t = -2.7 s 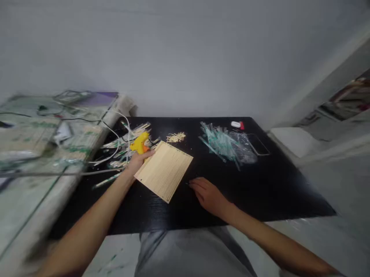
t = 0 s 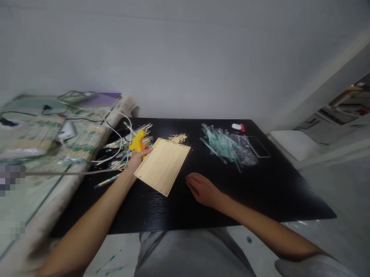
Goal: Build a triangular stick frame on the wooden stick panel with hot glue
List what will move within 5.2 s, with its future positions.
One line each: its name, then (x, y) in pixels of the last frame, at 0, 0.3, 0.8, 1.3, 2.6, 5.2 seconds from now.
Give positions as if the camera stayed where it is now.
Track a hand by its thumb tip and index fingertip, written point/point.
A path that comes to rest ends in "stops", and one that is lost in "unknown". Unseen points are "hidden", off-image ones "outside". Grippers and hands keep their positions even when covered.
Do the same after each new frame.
right hand: (189, 184)/(184, 185) (189, 185)/(186, 187) (189, 185)/(184, 185) (190, 177)/(189, 178) (188, 178)/(186, 178) (180, 169)/(172, 165)

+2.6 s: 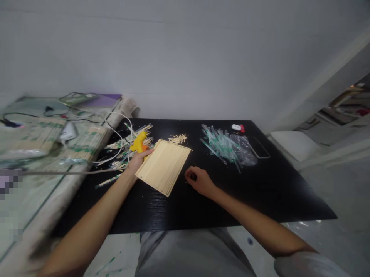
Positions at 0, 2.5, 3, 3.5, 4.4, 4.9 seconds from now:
right hand: (188, 178)/(186, 178) (179, 169)/(171, 166) (177, 172)/(174, 170) (180, 171)/(174, 168) (178, 172)/(177, 171) unknown

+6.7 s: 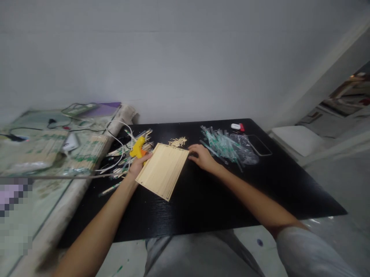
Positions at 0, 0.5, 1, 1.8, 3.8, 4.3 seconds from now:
right hand: (190, 158)/(188, 157) (184, 166)/(186, 166) (185, 168)/(185, 169) (185, 168)/(185, 169) (185, 165)/(185, 166) (182, 167)/(183, 167)

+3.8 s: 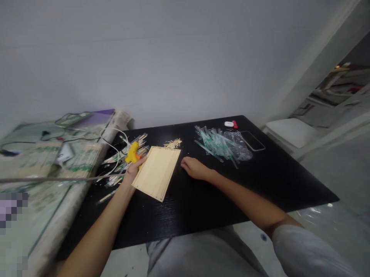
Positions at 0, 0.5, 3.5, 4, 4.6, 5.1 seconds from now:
wooden stick panel: (157, 173) (158, 174) (164, 181) (167, 184) (169, 187) (168, 189)
yellow hot glue gun: (133, 152) (134, 153) (139, 154) (142, 156) (146, 157) (149, 158)
left hand: (148, 157)/(147, 158) (149, 158)/(149, 158) (153, 161)/(150, 162) (156, 162)/(151, 161) (160, 165)/(154, 163) (161, 167)/(156, 165)

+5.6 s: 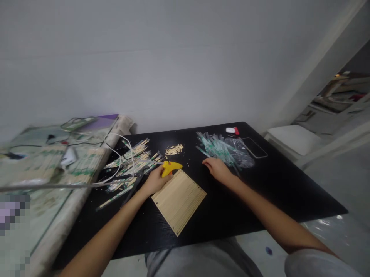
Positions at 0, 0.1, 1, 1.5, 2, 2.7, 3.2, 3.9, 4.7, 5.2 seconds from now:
yellow hot glue gun: (171, 168) (171, 167) (179, 167) (175, 167) stops
left hand: (173, 175)/(170, 171) (173, 173)/(171, 170) (174, 173)/(181, 168) outside (233, 271)/(238, 267) (143, 222)/(149, 201) (148, 213)/(149, 196) (184, 236)/(190, 236) (77, 276)/outside unknown
right hand: (206, 163)/(202, 164) (206, 164)/(202, 164) (183, 181)/(179, 180) unknown

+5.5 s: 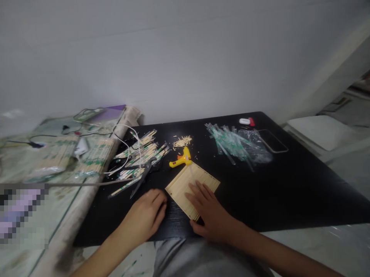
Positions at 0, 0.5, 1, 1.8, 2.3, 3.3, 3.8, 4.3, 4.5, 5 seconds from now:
wooden stick panel: (192, 190) (199, 189) (198, 192) (196, 198) (195, 204) (208, 219) (207, 188) (200, 171) (199, 172) (204, 179)
yellow hot glue gun: (184, 158) (183, 156) (174, 157) (175, 159) (174, 159) (174, 161) (169, 158) (164, 156) (164, 155) (170, 158)
left hand: (164, 202)/(166, 204) (179, 162)/(180, 157) (180, 161)/(180, 164) (186, 167)/(183, 161) (186, 166)/(182, 165) (184, 167)/(181, 167) (180, 159)/(178, 164) (178, 160)/(171, 160) (177, 159)/(170, 159) (181, 162)/(175, 162)
right hand: (197, 221)/(185, 196) (215, 214)/(200, 198) (201, 186)/(201, 166) (195, 186)/(199, 168) (188, 187)/(195, 175) (178, 197)/(189, 186) (198, 155)/(205, 164) (209, 152)/(214, 160) (207, 154)/(214, 163) (203, 161)/(202, 160)

